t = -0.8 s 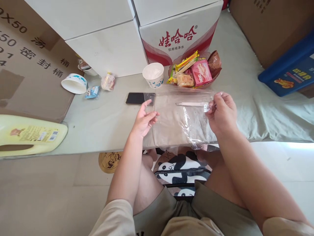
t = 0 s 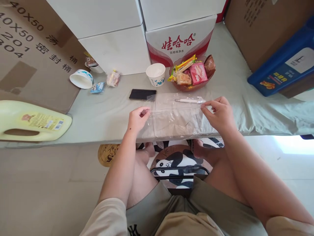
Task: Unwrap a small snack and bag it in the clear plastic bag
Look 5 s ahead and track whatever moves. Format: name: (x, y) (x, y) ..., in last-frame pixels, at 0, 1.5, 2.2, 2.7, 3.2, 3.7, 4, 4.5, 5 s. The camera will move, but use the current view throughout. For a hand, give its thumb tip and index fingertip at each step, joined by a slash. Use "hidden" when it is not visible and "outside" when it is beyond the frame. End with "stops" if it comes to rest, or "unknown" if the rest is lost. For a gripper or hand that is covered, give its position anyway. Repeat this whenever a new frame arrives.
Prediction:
clear plastic wrap: (176, 117) (167, 125) (181, 131) (173, 106) (168, 109) (169, 110) (170, 109) (169, 118) (171, 114)
left hand: (150, 112)/(150, 110) (151, 107)/(148, 107) (159, 108)/(159, 108) (168, 109)/(173, 101) (164, 108)/(164, 107) (165, 108)/(166, 103) (162, 108)/(163, 108) (165, 108)/(160, 109) (162, 103)/(159, 99)
right hand: (202, 107)/(202, 107) (192, 105)/(187, 114) (172, 126)/(173, 126) (176, 108)/(177, 108) (175, 103)/(173, 108) (176, 103)/(175, 99) (179, 100)/(177, 104) (176, 106)/(178, 110) (177, 105)/(182, 107)

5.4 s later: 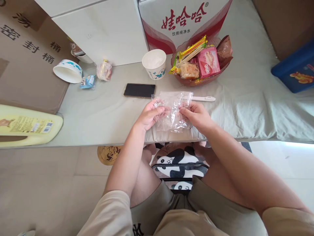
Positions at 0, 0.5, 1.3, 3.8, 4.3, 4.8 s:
clear plastic wrap: (172, 111) (172, 115) (173, 100) hidden hidden hidden
left hand: (166, 109)/(162, 105) (156, 104)/(157, 110) (175, 109)/(174, 103) (114, 84)/(108, 80) (110, 84)/(106, 79) (103, 84)/(103, 80)
right hand: (177, 109)/(179, 110) (189, 103)/(185, 111) (176, 107)/(178, 108) (153, 127)/(148, 127) (150, 128)/(149, 129) (160, 140)/(158, 143)

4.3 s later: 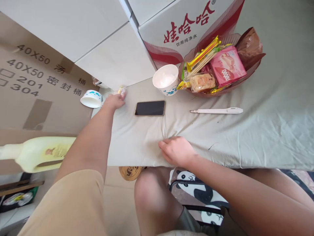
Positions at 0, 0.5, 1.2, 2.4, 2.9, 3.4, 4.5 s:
white utility knife: (217, 111) (217, 111) (217, 111) (217, 111) (217, 111) (217, 111) (201, 120)
clear plastic wrap: (121, 93) (118, 95) (191, 120) (189, 124) (175, 115) (186, 119) (165, 113)
bunch of pink and yellow snacks: (121, 93) (118, 95) (190, 123) (190, 124) (177, 115) (187, 119) (165, 113)
left hand: (124, 104)/(120, 100) (115, 111)/(114, 108) (176, 120)/(172, 108) (187, 128)/(187, 119) (172, 116)/(175, 117) (191, 128)/(177, 115) (171, 116)/(158, 108)
right hand: (165, 150)/(164, 149) (176, 166)/(175, 168) (203, 127)/(194, 115) (197, 124)/(193, 128) (197, 125)/(195, 125) (193, 124)/(194, 111) (206, 123)/(202, 125)

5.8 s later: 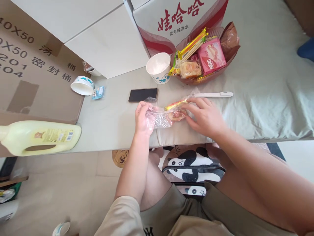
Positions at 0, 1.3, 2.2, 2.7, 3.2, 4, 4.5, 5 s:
clear plastic wrap: (163, 116) (170, 118) (179, 116) (178, 123) (174, 119) (178, 126) (184, 130) (178, 137)
bunch of pink and yellow snacks: (177, 111) (178, 112) (201, 101) (205, 78) (209, 55) stops
left hand: (150, 102)/(145, 108) (159, 101)/(153, 109) (153, 102)/(151, 109) (151, 102)/(148, 111) (154, 103)/(152, 106) (162, 124)/(158, 127) (164, 134)/(163, 117) (156, 132)/(159, 132)
right hand: (187, 114)/(182, 109) (183, 131)/(182, 134) (189, 112)/(194, 101) unknown

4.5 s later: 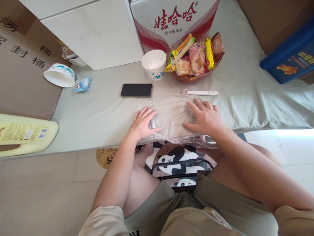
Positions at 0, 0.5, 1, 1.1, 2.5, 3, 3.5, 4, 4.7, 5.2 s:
clear plastic wrap: (178, 125) (173, 130) (176, 123) (176, 122) (174, 110) (172, 117) (178, 116) (177, 108) (179, 108) (183, 97)
left hand: (158, 129)/(158, 113) (152, 126)/(155, 126) (145, 108)/(143, 111) (148, 107)/(146, 110) (163, 106)/(156, 93) (170, 114)/(157, 93) (168, 107)/(165, 111) (167, 104)/(163, 102) (166, 106)/(160, 107) (173, 106)/(167, 99)
right hand: (184, 123)/(186, 104) (189, 120)/(189, 122) (204, 113)/(205, 106) (205, 116)/(204, 108) (186, 98)/(186, 101) (182, 110)/(179, 107) (190, 102)/(190, 101) (188, 96)/(189, 102) (189, 102)/(194, 101) (188, 104)/(191, 104)

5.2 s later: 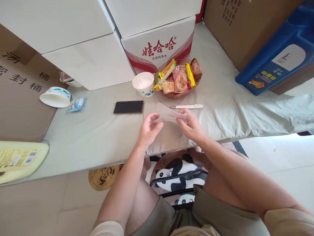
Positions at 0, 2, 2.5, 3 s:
left hand: (162, 122)/(157, 116) (82, 103)/(80, 102) (90, 114)/(86, 110) unknown
right hand: (175, 120)/(178, 120) (155, 131)/(151, 131) (149, 137)/(145, 139) (151, 138)/(148, 139)

